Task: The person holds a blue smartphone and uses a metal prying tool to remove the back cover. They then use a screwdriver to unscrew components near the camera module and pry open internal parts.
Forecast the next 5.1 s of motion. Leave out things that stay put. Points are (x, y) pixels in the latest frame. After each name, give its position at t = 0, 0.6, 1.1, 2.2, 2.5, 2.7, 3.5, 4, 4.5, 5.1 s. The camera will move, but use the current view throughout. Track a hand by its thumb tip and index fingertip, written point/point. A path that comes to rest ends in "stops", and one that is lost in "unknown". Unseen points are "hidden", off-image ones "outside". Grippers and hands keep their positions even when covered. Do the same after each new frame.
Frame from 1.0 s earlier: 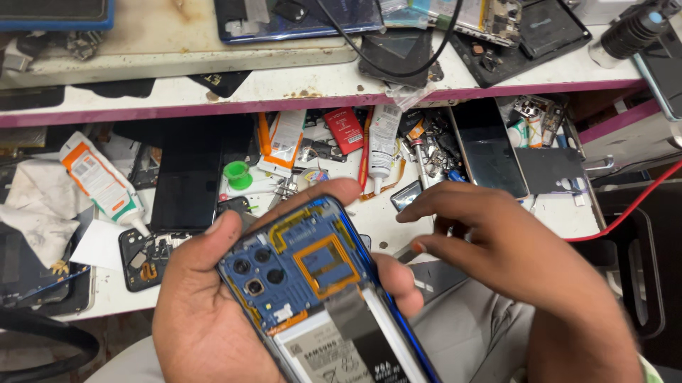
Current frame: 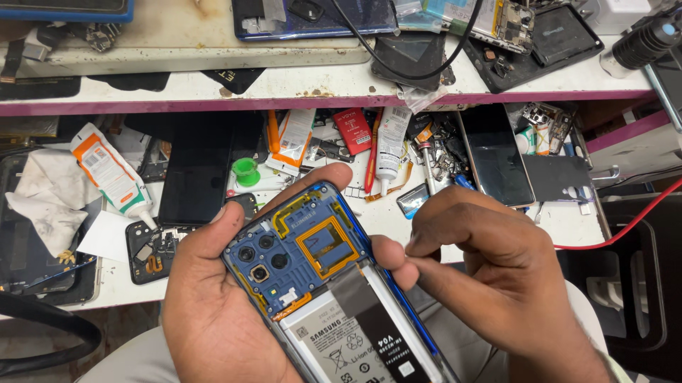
blue smartphone with back cover removed: (325, 298) (271, 285) (308, 297) (293, 287) (200, 257) (213, 261) (206, 250) (299, 249) (307, 231) (350, 212)
thin metal prying tool: hidden hidden hidden (423, 218) (358, 222) (358, 214) (408, 188) (381, 222) (429, 188) (469, 152)
left hand: (228, 207)/(343, 170) (145, 197)/(274, 146) (202, 204)/(330, 164) (175, 185)/(283, 151) (48, 204)/(154, 139) (56, 204)/(163, 148) (49, 196)/(162, 155) (193, 155)/(299, 163) (271, 162)/(338, 189) (371, 231)/(337, 206)
right hand: (409, 268)/(418, 254) (452, 277)/(468, 271) (483, 363)/(451, 350) (415, 242)/(409, 217) (376, 265)/(361, 252) (376, 255)/(360, 246) (414, 224)/(400, 207) (353, 270)/(367, 262) (406, 217)/(407, 213) (459, 163)/(444, 157)

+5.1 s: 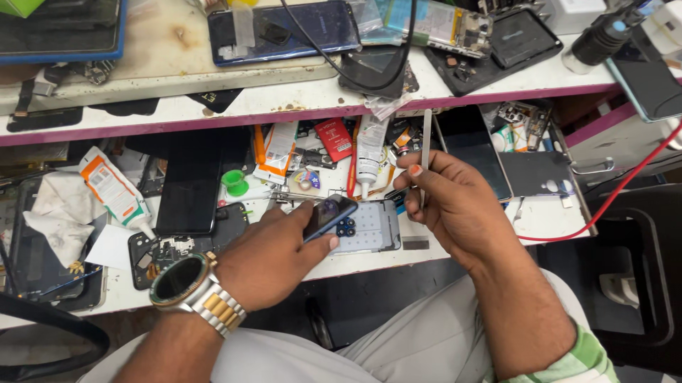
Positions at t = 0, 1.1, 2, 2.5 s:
blue smartphone with back cover removed: (318, 221) (303, 223) stops
thin metal prying tool: (425, 157) (357, 227) (367, 202) (365, 190)
left hand: (334, 238)/(308, 216) (307, 259)/(310, 176) (307, 261)/(316, 171) (303, 260)/(314, 169)
right hand: (416, 169)/(403, 164) (386, 227)/(380, 218) (384, 209)/(383, 201) (382, 203)/(379, 192)

